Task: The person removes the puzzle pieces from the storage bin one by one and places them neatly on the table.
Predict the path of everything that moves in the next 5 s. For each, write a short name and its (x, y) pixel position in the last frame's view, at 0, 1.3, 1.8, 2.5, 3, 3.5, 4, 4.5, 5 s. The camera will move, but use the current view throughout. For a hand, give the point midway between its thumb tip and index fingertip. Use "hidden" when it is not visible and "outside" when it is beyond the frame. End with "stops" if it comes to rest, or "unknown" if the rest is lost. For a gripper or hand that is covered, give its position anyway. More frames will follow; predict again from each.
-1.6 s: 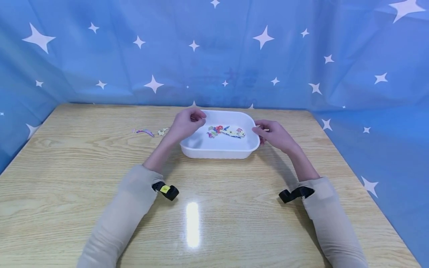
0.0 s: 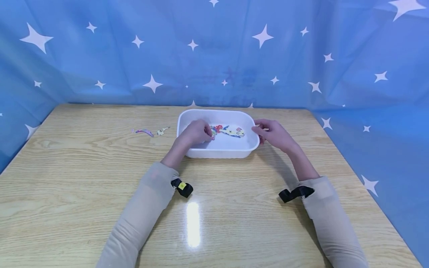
small pink-purple puzzle piece: hidden (217, 125) (203, 120) (176, 117) (148, 119) (130, 124) (127, 129) stops
left hand: (217, 139) (221, 127) (208, 122) (180, 117) (152, 120) (135, 124) (130, 129) (128, 129) (130, 122)

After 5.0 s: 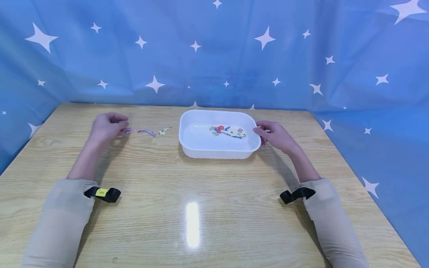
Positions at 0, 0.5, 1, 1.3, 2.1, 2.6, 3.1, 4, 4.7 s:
left hand: (132, 121) (150, 116) (176, 116) (188, 120) (211, 122) (219, 123) (221, 128) (220, 138) (222, 128)

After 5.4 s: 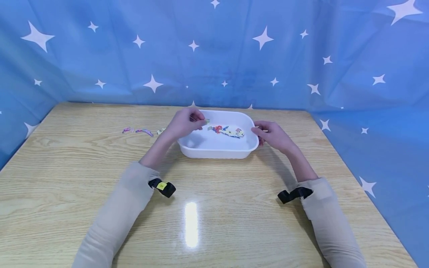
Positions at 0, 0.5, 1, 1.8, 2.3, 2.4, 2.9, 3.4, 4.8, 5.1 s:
light green puzzle piece: (207, 121) (191, 117) (170, 116) (129, 125) (117, 128) stops
left hand: (210, 122) (194, 118) (172, 117) (131, 124) (119, 128) (119, 128) (119, 127) (127, 120) (188, 118) (201, 119)

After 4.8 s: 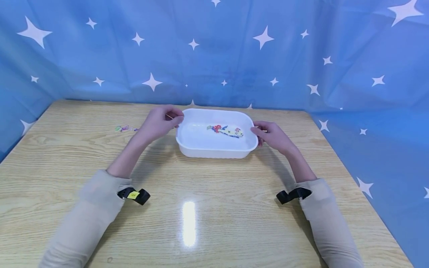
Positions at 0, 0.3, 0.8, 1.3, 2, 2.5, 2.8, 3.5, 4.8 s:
tiny teal puzzle piece: (209, 127) (209, 127) (209, 127) (209, 127) (207, 128) (209, 127) (210, 126) (213, 124) (185, 121)
left hand: (187, 118) (200, 118) (212, 119) (216, 121) (213, 129) (213, 131) (213, 133) (216, 124) (188, 122)

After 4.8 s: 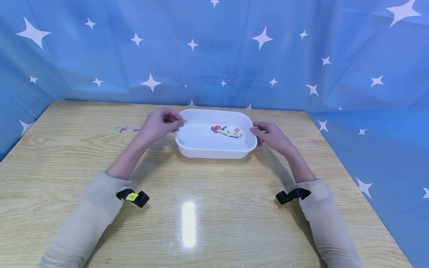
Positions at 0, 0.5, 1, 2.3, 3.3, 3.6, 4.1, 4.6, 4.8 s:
tiny teal puzzle piece: (184, 121) (168, 130) (164, 140) stops
left hand: (187, 122) (171, 130) (166, 139) (171, 125) (201, 119) (209, 120) (219, 120) (223, 126) (221, 129)

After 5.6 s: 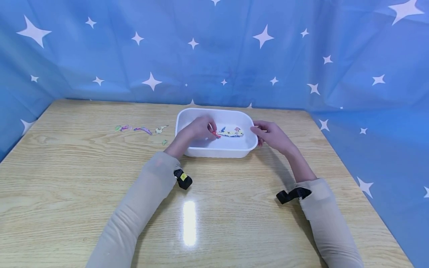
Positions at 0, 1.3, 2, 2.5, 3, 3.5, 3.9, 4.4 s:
red and blue puzzle piece: (216, 134) (219, 130) (205, 126) (190, 124) (172, 128) (159, 131) (155, 139) (154, 141)
left hand: (220, 135) (222, 125) (207, 122) (192, 121) (172, 126) (159, 130) (155, 136) (155, 140)

